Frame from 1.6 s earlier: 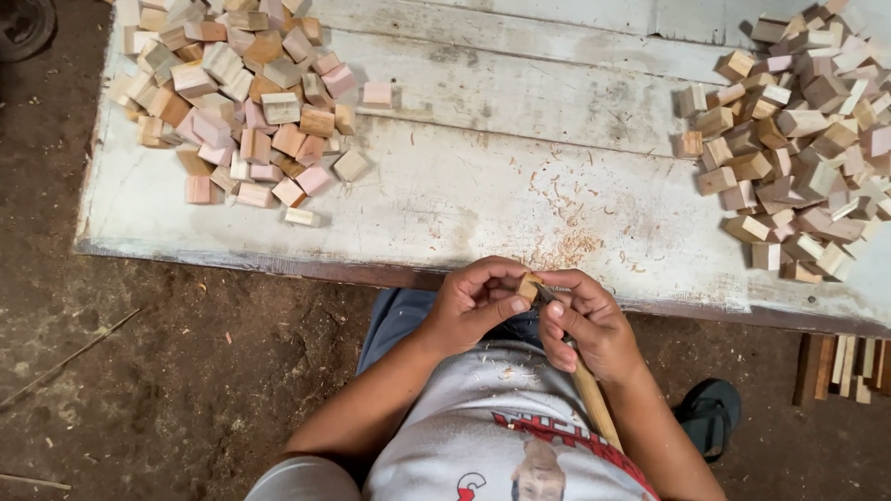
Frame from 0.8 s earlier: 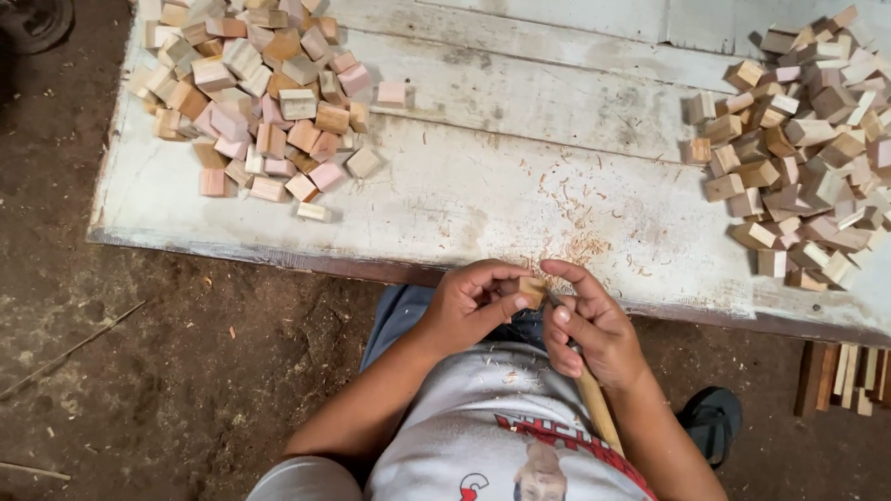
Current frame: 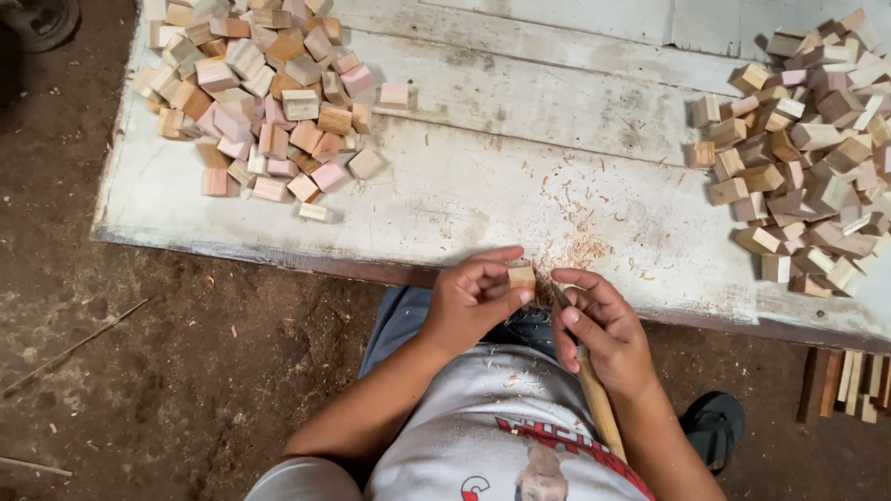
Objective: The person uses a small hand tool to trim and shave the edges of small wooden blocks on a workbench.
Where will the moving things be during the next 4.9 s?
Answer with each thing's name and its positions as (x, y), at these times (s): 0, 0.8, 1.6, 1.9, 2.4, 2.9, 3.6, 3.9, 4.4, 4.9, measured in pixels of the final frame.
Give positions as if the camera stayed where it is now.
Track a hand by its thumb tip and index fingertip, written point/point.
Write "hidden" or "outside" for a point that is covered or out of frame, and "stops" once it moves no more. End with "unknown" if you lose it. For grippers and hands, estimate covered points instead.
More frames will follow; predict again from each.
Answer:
long wooden-handled carving knife: (589, 380) (589, 380) (586, 393) (585, 391) (581, 387) (582, 395) (586, 398) (595, 385) (587, 401) (586, 399)
small tan wooden block: (522, 278) (529, 285) (530, 289) (529, 292) (525, 284) (529, 292) (534, 297) (540, 315) (534, 298) (532, 295)
left hand: (526, 295)/(513, 272) (544, 296)/(526, 289) (533, 304)/(528, 284) (531, 307)/(529, 285) (529, 308)/(523, 275) (529, 313)/(524, 278) (533, 319)/(529, 282) (540, 337)/(543, 296) (524, 301)/(529, 281) (529, 310)/(525, 281)
right hand: (566, 314)/(557, 275) (556, 302)/(544, 277) (551, 328)/(539, 283) (553, 320)/(539, 287) (553, 322)/(540, 288) (542, 332)/(535, 277) (550, 331)/(541, 284) (574, 303)/(559, 276) (563, 330)/(547, 278) (555, 331)/(539, 284)

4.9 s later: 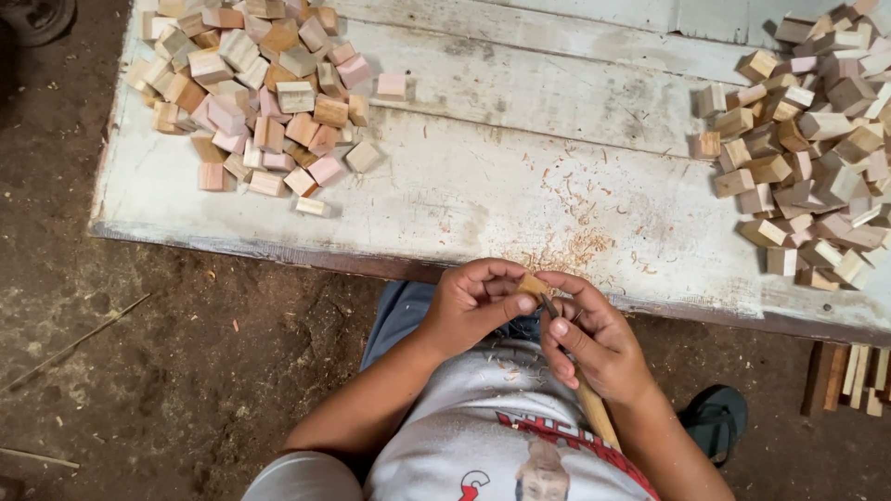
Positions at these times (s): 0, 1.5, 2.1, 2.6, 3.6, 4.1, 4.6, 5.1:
long wooden-handled carving knife: (586, 394) (587, 379) (545, 310) (406, 175) (715, 412) (618, 392) (609, 402) (608, 400)
small tan wooden block: (532, 288) (520, 309) (401, 201) (352, 168) (250, 98) stops
small peach-orange wooden block: (706, 145) (706, 145) (706, 145) (706, 145) (700, 153) (580, 277) (567, 288) (568, 283)
left hand: (529, 304)/(525, 274) (515, 326)/(519, 295) (409, 211)/(387, 191) (238, 78)/(214, 44) (688, 154)/(705, 145) (583, 291)/(572, 276) (568, 296)/(555, 290) (565, 295)/(552, 286)
right hand: (554, 325)/(539, 277) (563, 299)/(551, 271) (491, 212)/(477, 170) (272, 46)/(262, 16) (732, 328)/(721, 290) (591, 306)/(586, 268) (578, 314)/(573, 275) (576, 317)/(572, 272)

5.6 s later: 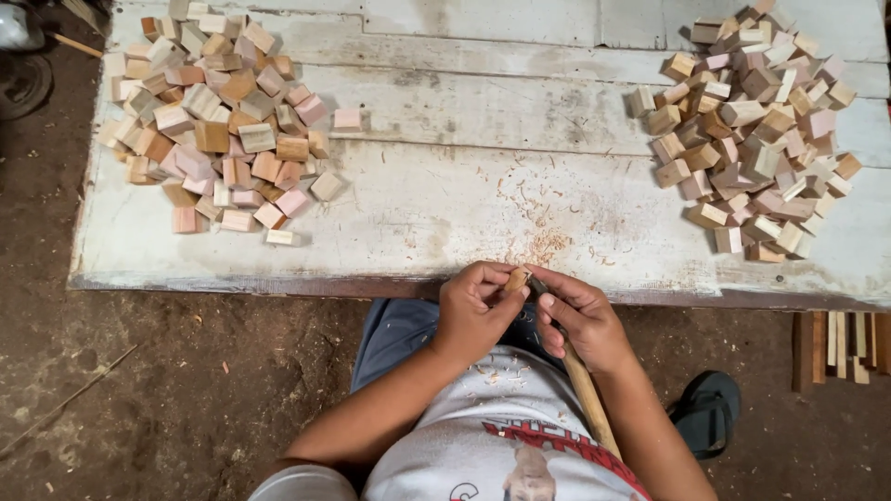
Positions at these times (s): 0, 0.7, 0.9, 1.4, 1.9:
long wooden-handled carving knife: (579, 376) (562, 390) (561, 392) (574, 377) (562, 381)
small peach-orange wooden block: (517, 281) (504, 289) (503, 292) (501, 298) (477, 280)
left hand: (526, 290)/(509, 284) (504, 301)/(495, 279) (503, 303)/(496, 282) (505, 306)/(496, 283) (497, 292)/(483, 265)
right hand: (545, 301)/(532, 273) (525, 321)/(508, 280) (522, 322)/(506, 287) (548, 300)/(534, 276) (530, 313)/(512, 279)

